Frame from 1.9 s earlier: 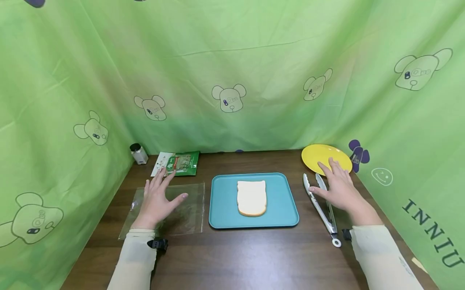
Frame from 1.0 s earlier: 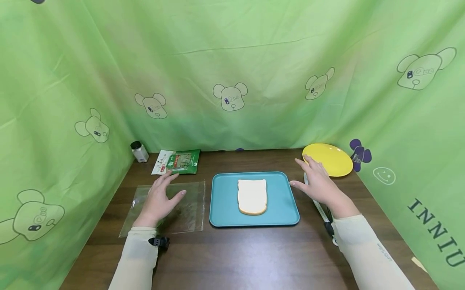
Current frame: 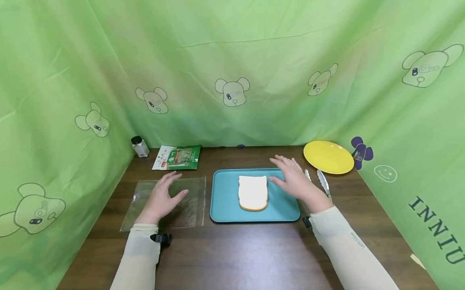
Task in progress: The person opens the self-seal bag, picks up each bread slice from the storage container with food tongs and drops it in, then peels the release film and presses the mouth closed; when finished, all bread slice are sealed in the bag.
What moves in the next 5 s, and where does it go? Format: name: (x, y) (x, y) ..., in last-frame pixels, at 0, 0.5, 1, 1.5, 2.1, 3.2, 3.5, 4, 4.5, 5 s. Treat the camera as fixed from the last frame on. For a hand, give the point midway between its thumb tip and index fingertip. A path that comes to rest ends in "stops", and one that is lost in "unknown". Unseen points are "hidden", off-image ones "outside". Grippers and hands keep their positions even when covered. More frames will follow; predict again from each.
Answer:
left hand: (186, 183) (186, 185) (185, 189) (186, 192) (186, 193) (190, 197) (190, 199) stops
right hand: (273, 169) (259, 173) (245, 177) (233, 179) (222, 181) (210, 188) (206, 192) (203, 198) (204, 204) (206, 206)

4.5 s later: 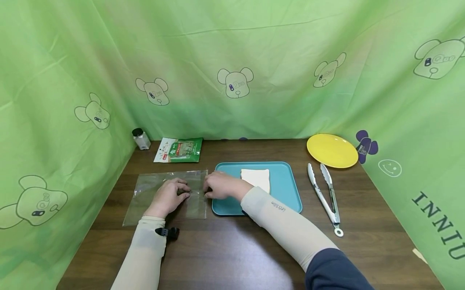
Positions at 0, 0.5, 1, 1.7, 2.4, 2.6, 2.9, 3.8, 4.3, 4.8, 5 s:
left hand: (191, 194) (191, 194) (189, 190) (185, 184) (183, 183) (184, 182) stops
right hand: (207, 197) (208, 199) (211, 199) (208, 196) (208, 196) (207, 195) (207, 196) (208, 192) (219, 182) (234, 177) (241, 174)

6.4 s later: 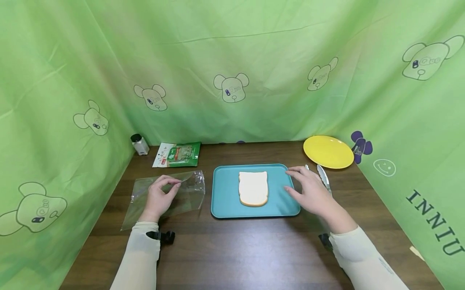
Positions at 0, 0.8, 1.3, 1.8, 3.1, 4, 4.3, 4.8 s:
white-tipped metal food tongs: (323, 193) (323, 193) (323, 193) (322, 196) (327, 195) (328, 192) (328, 186) (329, 175)
right hand: (290, 181) (316, 180) (325, 183) (327, 190) (332, 197) (333, 193) (334, 186) (335, 175)

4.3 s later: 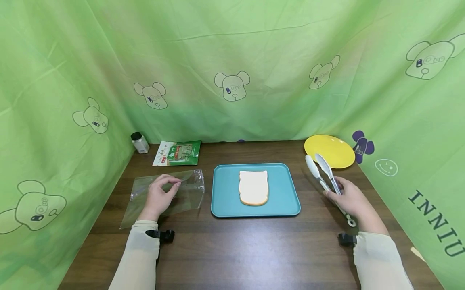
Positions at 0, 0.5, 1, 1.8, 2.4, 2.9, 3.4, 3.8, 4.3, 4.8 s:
white-tipped metal food tongs: (329, 186) (330, 174) (329, 168) (305, 181) (296, 195) (294, 202) (288, 196) stops
right hand: (335, 185) (336, 175) (335, 170) (309, 183) (301, 198) (298, 204) (293, 199) stops

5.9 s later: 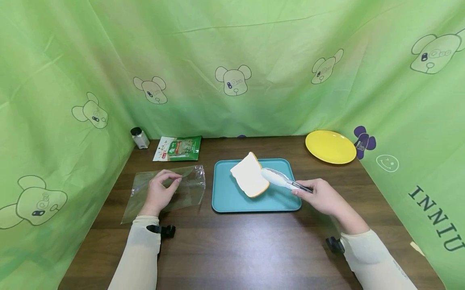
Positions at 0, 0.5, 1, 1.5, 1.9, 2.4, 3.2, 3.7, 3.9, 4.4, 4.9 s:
white bread slice: (250, 175) (243, 175) (236, 173) (228, 174) (219, 177) (211, 180) (202, 192) (199, 192) (197, 192) (194, 189) (192, 188)
white-tipped metal food tongs: (292, 184) (286, 182) (279, 179) (270, 177) (261, 178) (252, 179) (243, 187) (240, 187) (237, 185) (233, 181) (229, 181)
right hand: (297, 189) (292, 187) (284, 183) (274, 181) (266, 181) (256, 182) (248, 192) (245, 191) (242, 191) (237, 187) (234, 186)

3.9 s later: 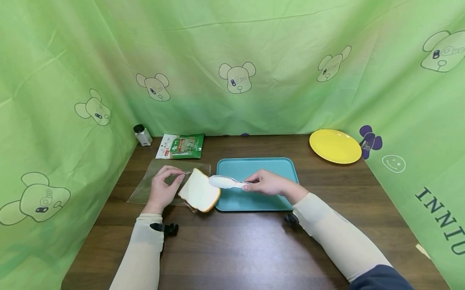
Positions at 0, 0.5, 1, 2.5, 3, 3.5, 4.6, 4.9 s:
white bread slice: (199, 191) (197, 187) (194, 187) (192, 186) (187, 184) (184, 180) (179, 177) (176, 175)
white-tipped metal food tongs: (240, 184) (235, 180) (232, 179) (228, 177) (222, 176) (218, 173) (213, 172) (210, 171)
right hand: (245, 190) (240, 186) (237, 185) (233, 183) (227, 182) (223, 179) (215, 175) (214, 173)

